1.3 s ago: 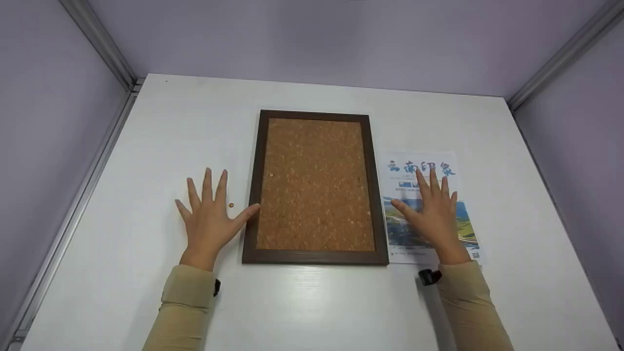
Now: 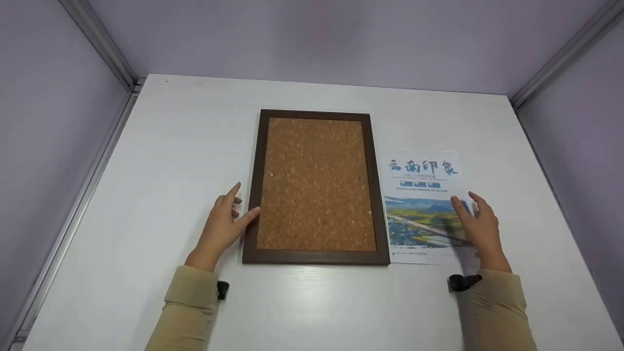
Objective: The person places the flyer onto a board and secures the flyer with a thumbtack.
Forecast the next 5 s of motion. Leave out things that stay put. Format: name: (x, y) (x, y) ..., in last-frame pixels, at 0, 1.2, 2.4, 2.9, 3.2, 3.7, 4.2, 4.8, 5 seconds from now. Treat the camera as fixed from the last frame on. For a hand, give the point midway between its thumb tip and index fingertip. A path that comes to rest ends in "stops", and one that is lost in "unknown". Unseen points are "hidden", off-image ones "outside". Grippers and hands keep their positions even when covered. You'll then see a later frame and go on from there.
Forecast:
printed landscape travel flyer: (427, 203) (434, 200) (410, 181) stops
left hand: (252, 194) (258, 207) (258, 207) (282, 204) (291, 207) (310, 209) (327, 211) (340, 209) (344, 210)
right hand: (461, 194) (466, 214) (445, 198) (445, 197) (446, 197) (444, 196) (444, 194) stops

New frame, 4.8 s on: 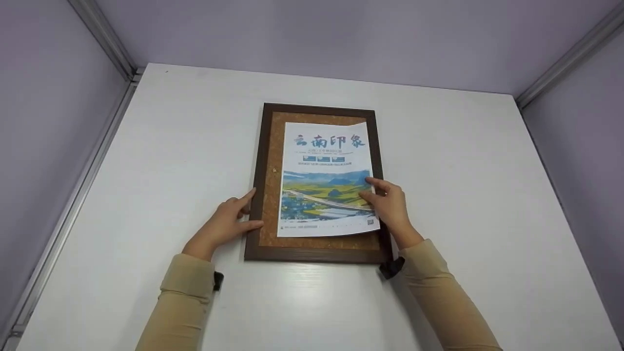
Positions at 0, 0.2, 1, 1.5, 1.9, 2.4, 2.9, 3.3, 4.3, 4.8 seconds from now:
small brass thumbtack: hidden hidden hidden hidden (237, 198) (241, 199) (242, 193) (246, 186) (285, 157) (299, 152)
left hand: (261, 203) (265, 205) (265, 201) (253, 200) (240, 196) (242, 197) (244, 193) (251, 185) (286, 158) (302, 151)

